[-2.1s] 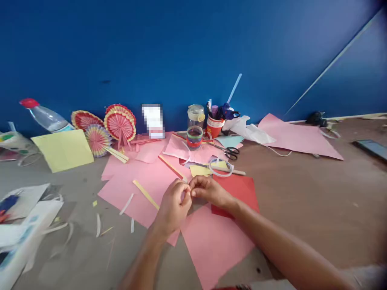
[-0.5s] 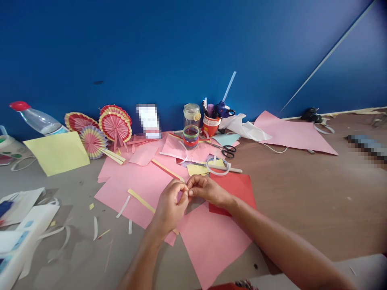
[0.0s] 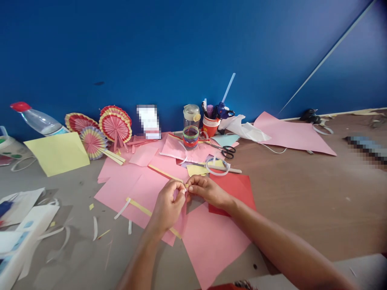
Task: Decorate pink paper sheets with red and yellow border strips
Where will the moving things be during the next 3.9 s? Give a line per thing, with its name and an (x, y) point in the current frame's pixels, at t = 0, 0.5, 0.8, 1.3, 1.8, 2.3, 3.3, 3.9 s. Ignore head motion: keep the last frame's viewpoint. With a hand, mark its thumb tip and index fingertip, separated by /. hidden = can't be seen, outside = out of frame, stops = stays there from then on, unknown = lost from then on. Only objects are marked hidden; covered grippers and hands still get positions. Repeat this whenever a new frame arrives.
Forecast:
pink sheet with yellow and red border strips: (157, 197) (158, 197) (164, 198) (170, 195) (165, 199) (156, 211) (158, 215) (160, 217)
white tape backing strip: (183, 192) (183, 188) (176, 183) (94, 184) (86, 191) stops
left hand: (182, 190)/(184, 194) (178, 190)/(181, 194) (167, 188)/(168, 190) (120, 181)/(106, 175) (180, 182)/(183, 168) (174, 182)/(178, 182) stops
right hand: (189, 188)/(188, 190) (189, 187)/(191, 189) (194, 181)/(196, 184) (198, 176)/(201, 177) (196, 183)/(194, 180) (196, 178)/(193, 176) (190, 181)/(191, 184) (196, 170)/(197, 181)

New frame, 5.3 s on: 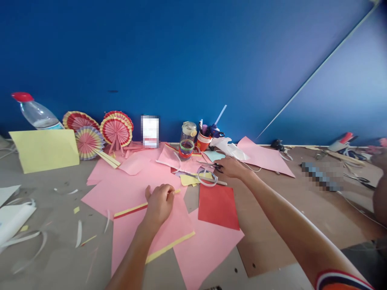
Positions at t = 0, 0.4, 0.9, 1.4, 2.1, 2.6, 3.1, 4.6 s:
pink sheet with yellow and red border strips: (151, 228) (154, 228) (157, 228) (157, 229) (157, 228) (154, 228) (153, 226) (162, 224)
black-handled scissors: (214, 166) (216, 196) (194, 203) (191, 202) (189, 201) (195, 183) (192, 182) (200, 181)
left hand: (169, 193)/(173, 196) (171, 190)/(173, 193) (174, 189)/(173, 194) (173, 189)/(173, 194) (174, 188)/(173, 194) (170, 187)/(169, 193) (168, 189)/(172, 185) (168, 189)/(171, 188)
right hand: (218, 169)/(215, 165) (216, 202)/(206, 191) (195, 213)/(191, 206) (191, 213)/(188, 207) (190, 209)/(189, 208) (198, 191)/(196, 189) (197, 189)/(195, 173) (190, 201)/(193, 199)

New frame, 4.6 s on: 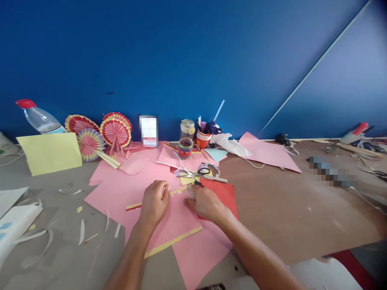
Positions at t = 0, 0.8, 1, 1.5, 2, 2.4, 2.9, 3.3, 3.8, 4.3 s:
pink sheet with yellow and red border strips: (161, 222) (159, 223) (159, 223) (159, 223) (159, 223) (160, 222) (154, 215) (141, 217) stops
small yellow paper piece: (189, 180) (185, 180) (187, 179) (204, 153) (189, 163) stops
left hand: (166, 187)/(169, 186) (176, 200)/(179, 203) (176, 200)/(179, 203) (176, 200)/(179, 203) (177, 202)/(179, 203) (177, 202)/(179, 205) (177, 203)/(179, 196) (172, 196)/(170, 199) (173, 198)/(171, 198) (162, 199)/(170, 199)
right hand: (189, 199)/(192, 197) (191, 181)/(190, 185) (192, 179)/(190, 181) (215, 152)/(213, 152) (201, 172)/(198, 169) (218, 202)/(221, 185) (188, 179)/(183, 177) (175, 171)/(172, 167) (180, 175)/(179, 177) (181, 172)/(181, 172)

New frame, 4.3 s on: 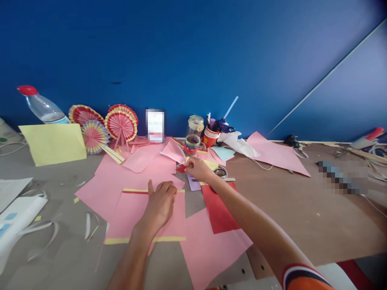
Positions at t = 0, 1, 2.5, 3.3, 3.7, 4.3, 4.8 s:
pink sheet with yellow and red border strips: (149, 213) (166, 215) (171, 220) (167, 221) stops
small red paper piece: (181, 168) (189, 191) (193, 196) (195, 173) stops
large red paper sheet: (223, 208) (223, 208) (223, 208) (228, 206) (226, 209) (203, 221) (207, 220)
left hand: (169, 196)/(176, 197) (178, 191)/(183, 188) (174, 192)/(177, 196) (185, 206)/(186, 211) (186, 205)/(185, 211) (191, 198)/(190, 198) (184, 196)/(183, 191)
right hand: (188, 169)/(188, 169) (196, 193)/(192, 176) (203, 191)/(202, 188) (213, 210)/(214, 208) (224, 203)/(226, 209) (214, 205)/(218, 192) (221, 199)/(219, 189)

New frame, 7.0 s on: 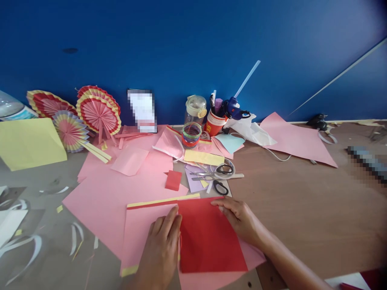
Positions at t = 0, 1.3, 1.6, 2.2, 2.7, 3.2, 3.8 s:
left hand: (174, 232)/(183, 216) (169, 232)/(182, 215) (168, 231)/(181, 215) (167, 231)/(179, 212) (166, 233)/(179, 213) stops

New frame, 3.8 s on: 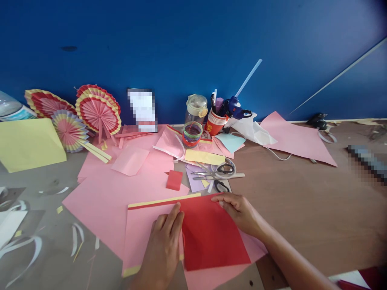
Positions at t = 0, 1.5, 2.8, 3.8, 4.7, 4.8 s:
large red paper sheet: (212, 230) (209, 230) (208, 229) (207, 231) (194, 186) (197, 185)
left hand: (167, 234)/(182, 213) (169, 232)/(182, 214) (171, 227)/(183, 212) (175, 219)/(183, 212) (181, 193)/(173, 178) (181, 188)/(171, 171)
right hand: (221, 201)/(211, 201) (221, 203)/(209, 202) (218, 206)/(206, 202) (226, 268)/(211, 244) (201, 168)/(196, 162) (213, 178)/(206, 166)

